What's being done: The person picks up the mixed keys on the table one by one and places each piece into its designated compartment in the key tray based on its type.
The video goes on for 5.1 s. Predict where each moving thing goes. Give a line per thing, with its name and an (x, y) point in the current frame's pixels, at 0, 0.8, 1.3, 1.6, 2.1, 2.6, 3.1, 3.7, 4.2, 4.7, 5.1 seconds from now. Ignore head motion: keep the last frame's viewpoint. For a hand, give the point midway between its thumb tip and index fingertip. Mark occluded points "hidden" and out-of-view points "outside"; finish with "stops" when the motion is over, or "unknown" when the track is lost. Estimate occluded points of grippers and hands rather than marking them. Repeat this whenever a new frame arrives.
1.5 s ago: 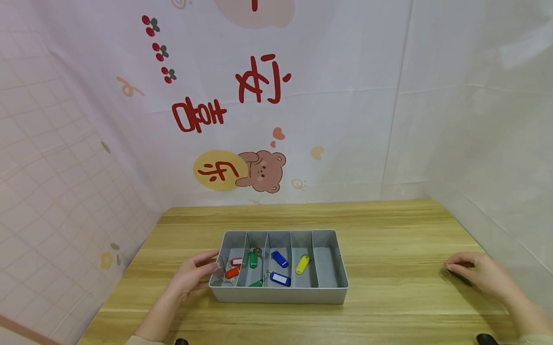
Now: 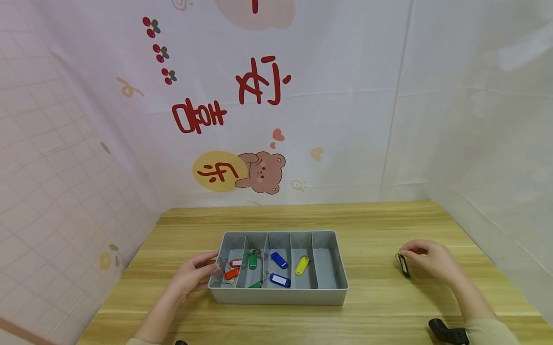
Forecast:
key with black tag: (404, 265) (370, 252) (355, 243) (352, 236) (346, 229) (338, 232) (331, 243) (328, 255) (328, 260) (328, 260) (322, 266)
right hand: (403, 254) (374, 244) (360, 236) (357, 229) (351, 222) (341, 222) (332, 234) (331, 248) (330, 252) (331, 253) (328, 246)

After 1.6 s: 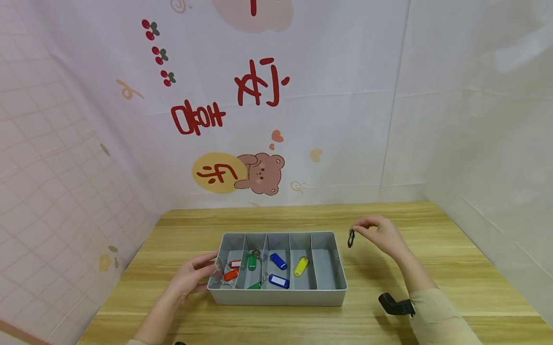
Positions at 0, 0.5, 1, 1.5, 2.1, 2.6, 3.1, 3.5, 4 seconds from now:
key with black tag: (351, 237) (345, 230) (337, 232) (330, 244) (326, 256) (327, 260) (327, 260) (321, 267) (321, 267)
right hand: (355, 230) (350, 222) (340, 223) (331, 235) (329, 248) (329, 253) (330, 254) (327, 246) (328, 243)

